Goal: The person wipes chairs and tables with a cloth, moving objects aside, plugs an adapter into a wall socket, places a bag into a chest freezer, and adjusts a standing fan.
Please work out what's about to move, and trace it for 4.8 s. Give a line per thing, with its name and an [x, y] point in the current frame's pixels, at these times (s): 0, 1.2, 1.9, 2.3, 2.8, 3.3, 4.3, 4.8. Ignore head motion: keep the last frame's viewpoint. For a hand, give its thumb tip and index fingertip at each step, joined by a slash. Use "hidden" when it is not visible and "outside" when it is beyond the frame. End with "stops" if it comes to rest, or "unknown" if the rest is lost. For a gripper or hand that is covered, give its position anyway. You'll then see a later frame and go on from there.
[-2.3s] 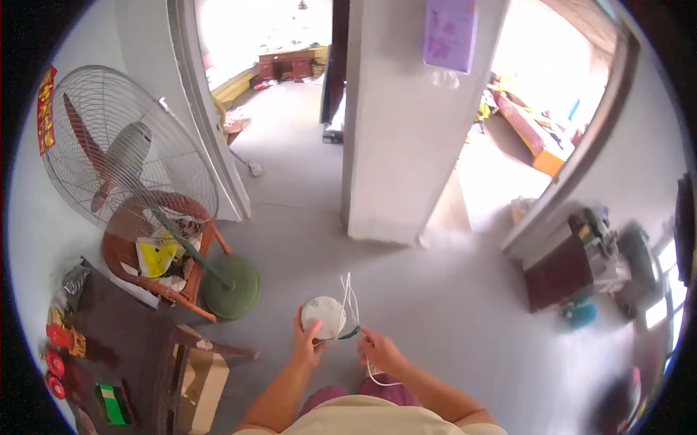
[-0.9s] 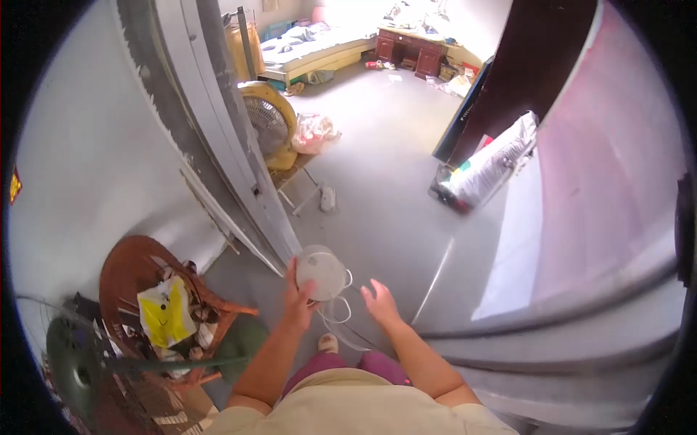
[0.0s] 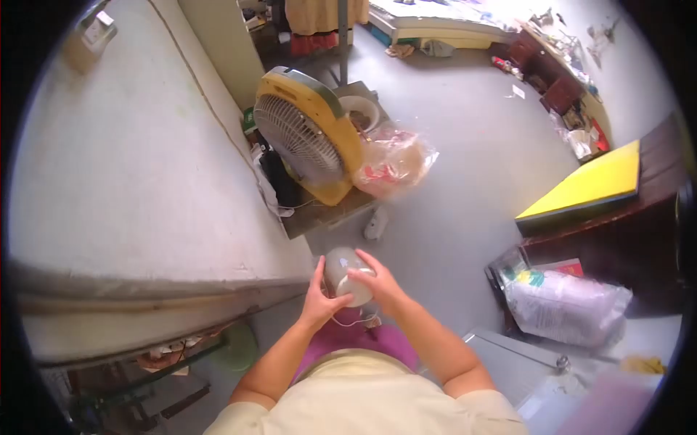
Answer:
round white device: [350, 276] [306, 216] [301, 211] stops
white power adapter with cable: [331, 277] [289, 227] [287, 223] [257, 170] [140, 17] [122, 5] outside [120, 4]
left hand: [352, 297]/[324, 260] [301, 246]/[290, 230] [299, 241]/[297, 226] [267, 222]/[260, 215] [188, 216]/[170, 182] [193, 203]/[191, 169] [165, 197]/[172, 183] [164, 200]/[171, 191]
right hand: [348, 271]/[357, 252] [299, 201]/[313, 212] [296, 210]/[291, 223] [259, 164]/[244, 155] [131, 17]/outside unknown

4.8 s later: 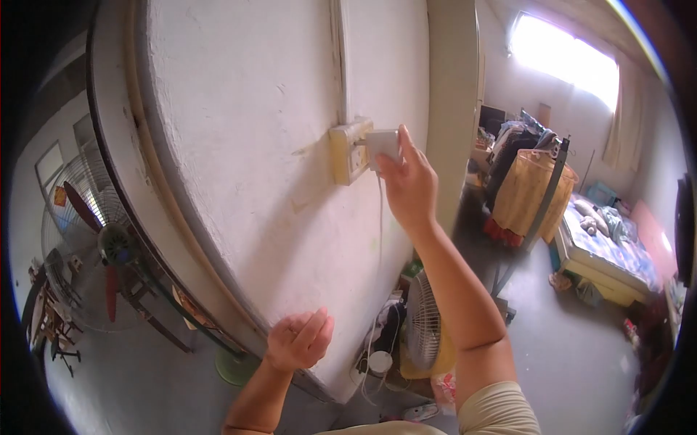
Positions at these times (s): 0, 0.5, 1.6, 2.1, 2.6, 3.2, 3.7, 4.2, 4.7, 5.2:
white power adapter with cable: [382, 148] [373, 145] [359, 141] hidden hidden hidden hidden hidden hidden hidden
clear plastic bag of food with red print: [444, 391] [444, 391] [444, 391] [469, 378] [457, 387] [442, 411] outside outside [288, 428] [172, 431]
left hand: [320, 321]/[327, 321] [321, 334]/[331, 330] [404, 379]/[415, 375] [456, 391]/[436, 391] [452, 389]/[435, 393] [432, 407]/[428, 409] outside/[396, 434] outside outside outside
right hand: [380, 156]/[401, 127] [369, 155]/[392, 121] [481, 290]/[490, 276] [480, 385]/[501, 370] [478, 377]/[484, 374] [469, 398]/[464, 401] [433, 420]/[427, 421] outside [290, 401]/[285, 403] [155, 396]/[164, 408]

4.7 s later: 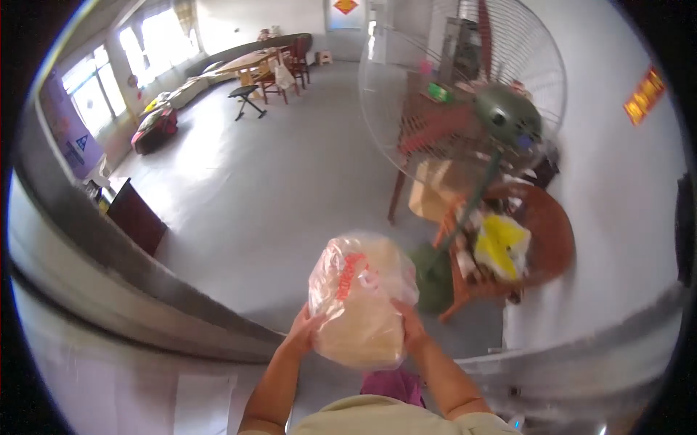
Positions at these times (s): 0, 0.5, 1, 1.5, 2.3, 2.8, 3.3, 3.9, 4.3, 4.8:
clear plastic bag of food with red print: [360, 301] [276, 203] [227, 148] [177, 139] [148, 136] [130, 141] [121, 145] [108, 156] [102, 163] [94, 176]
left hand: [324, 309]/[324, 295] [259, 213]/[258, 208] [207, 152]/[214, 153] [169, 140]/[170, 141] [141, 135]/[141, 138] [125, 139]/[125, 141] [116, 145]/[116, 151] [103, 159]/[103, 162] [96, 170]/[97, 172] [87, 189]/[89, 192]
right hand: [392, 301]/[386, 291] [295, 177]/[292, 190] [239, 127]/[234, 135] [187, 117]/[182, 129] [151, 130]/[152, 133] [133, 135]/[133, 139] [122, 138]/[123, 142] [109, 151]/[110, 154] [103, 158]/[104, 161] [95, 171]/[96, 174]

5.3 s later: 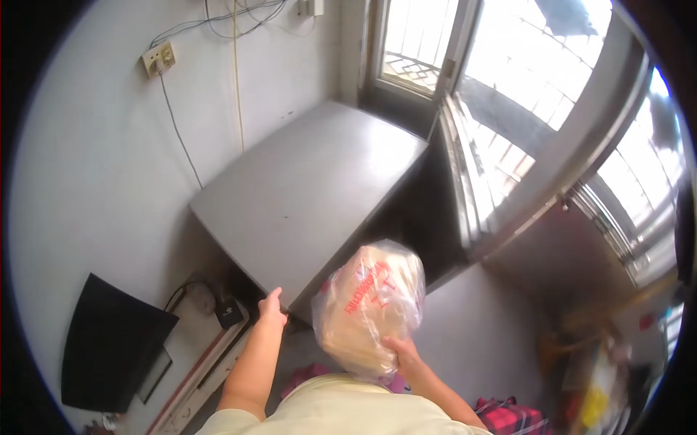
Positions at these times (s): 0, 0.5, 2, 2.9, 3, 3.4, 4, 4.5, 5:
clear plastic bag of food with red print: [370, 308] [372, 272] [305, 210] [276, 199] [276, 199] [276, 199] hidden hidden hidden
grey chest freezer lid: [305, 194] [309, 179] [237, 104] [244, 86] [247, 87] [244, 87] [284, 159] [293, 193] [258, 252]
left hand: [278, 285]/[278, 289] [249, 274]/[253, 272] [283, 222]/[273, 220] [183, 104]/[162, 94] [158, 86]/[135, 87] [159, 101]/[140, 94] [262, 266]/[260, 250] [299, 299]/[293, 286] [254, 426]/[239, 418]
right hand: [383, 341]/[382, 326] [397, 306]/[387, 298] [311, 218]/[309, 219] [250, 117]/[248, 96] [224, 85]/[225, 60] [189, 79]/[202, 55] [298, 210]/[303, 191] [317, 281]/[311, 259] [265, 401]/[247, 396]

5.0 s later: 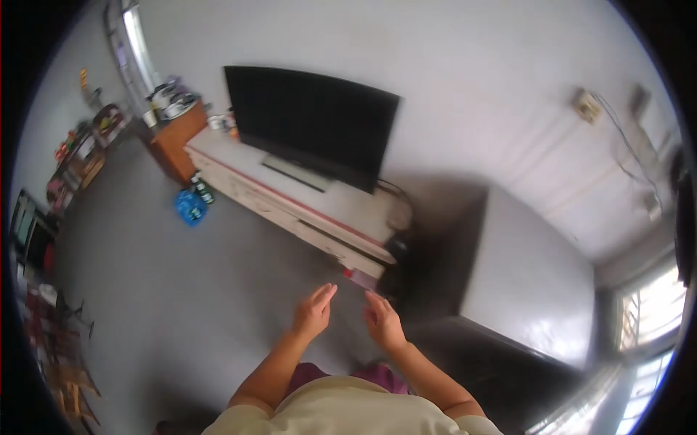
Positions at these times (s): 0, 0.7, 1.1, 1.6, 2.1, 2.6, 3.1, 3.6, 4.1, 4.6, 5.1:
left hand: [326, 303]/[336, 288] [148, 285]/[144, 261] [121, 229]/[118, 214] [86, 221]/[84, 210] [75, 190]/[75, 184] [64, 196]/[63, 192] [62, 179]/[62, 175] [58, 180]/[58, 178] [58, 164]/[59, 161] [60, 159]/[60, 157] [63, 145]/[62, 145]
right hand: [365, 312]/[368, 293] [163, 266]/[161, 256] [135, 211]/[132, 206] [92, 198]/[91, 196] [83, 177]/[82, 176] [69, 178]/[68, 178] [67, 169]/[67, 170] [61, 168]/[61, 169] [62, 162]/[62, 162] [62, 155]/[62, 156] [67, 142]/[69, 141]

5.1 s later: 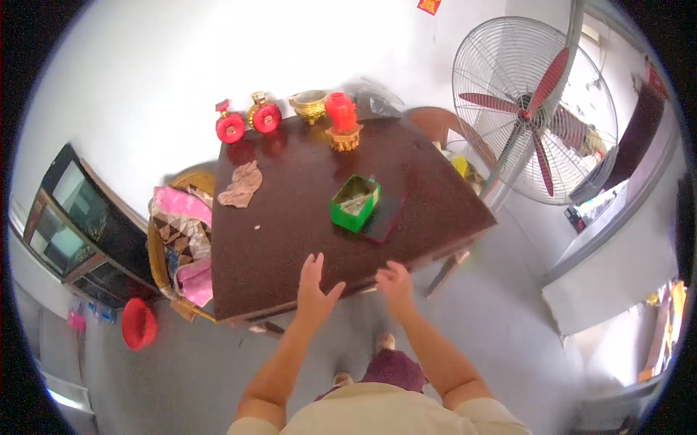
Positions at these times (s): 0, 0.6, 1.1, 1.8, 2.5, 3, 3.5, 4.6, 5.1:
small green box: [355, 203] [354, 198] [330, 202] [299, 218] [235, 233] stops
smartphone in red case: [384, 217] [381, 219] [354, 194] [286, 209] [219, 228] stops
beige cloth: [242, 185] [242, 185] [242, 185] [242, 185] [241, 185] [277, 180] [333, 206] [465, 215] [421, 234]
left hand: [343, 285]/[321, 255] [359, 215]/[327, 188] [339, 216]/[302, 196] [296, 238]/[262, 212] [233, 239]/[225, 217] [273, 192]/[271, 175] [317, 206]/[309, 191] [411, 212]/[406, 200] [411, 213]/[405, 200]
right hand: [377, 274]/[387, 264] [381, 217]/[385, 221] [361, 188]/[358, 191] [297, 210]/[293, 195] [228, 185]/[231, 169] [262, 168]/[263, 161] [325, 186]/[323, 170] [466, 197]/[470, 184] [427, 218]/[423, 206]

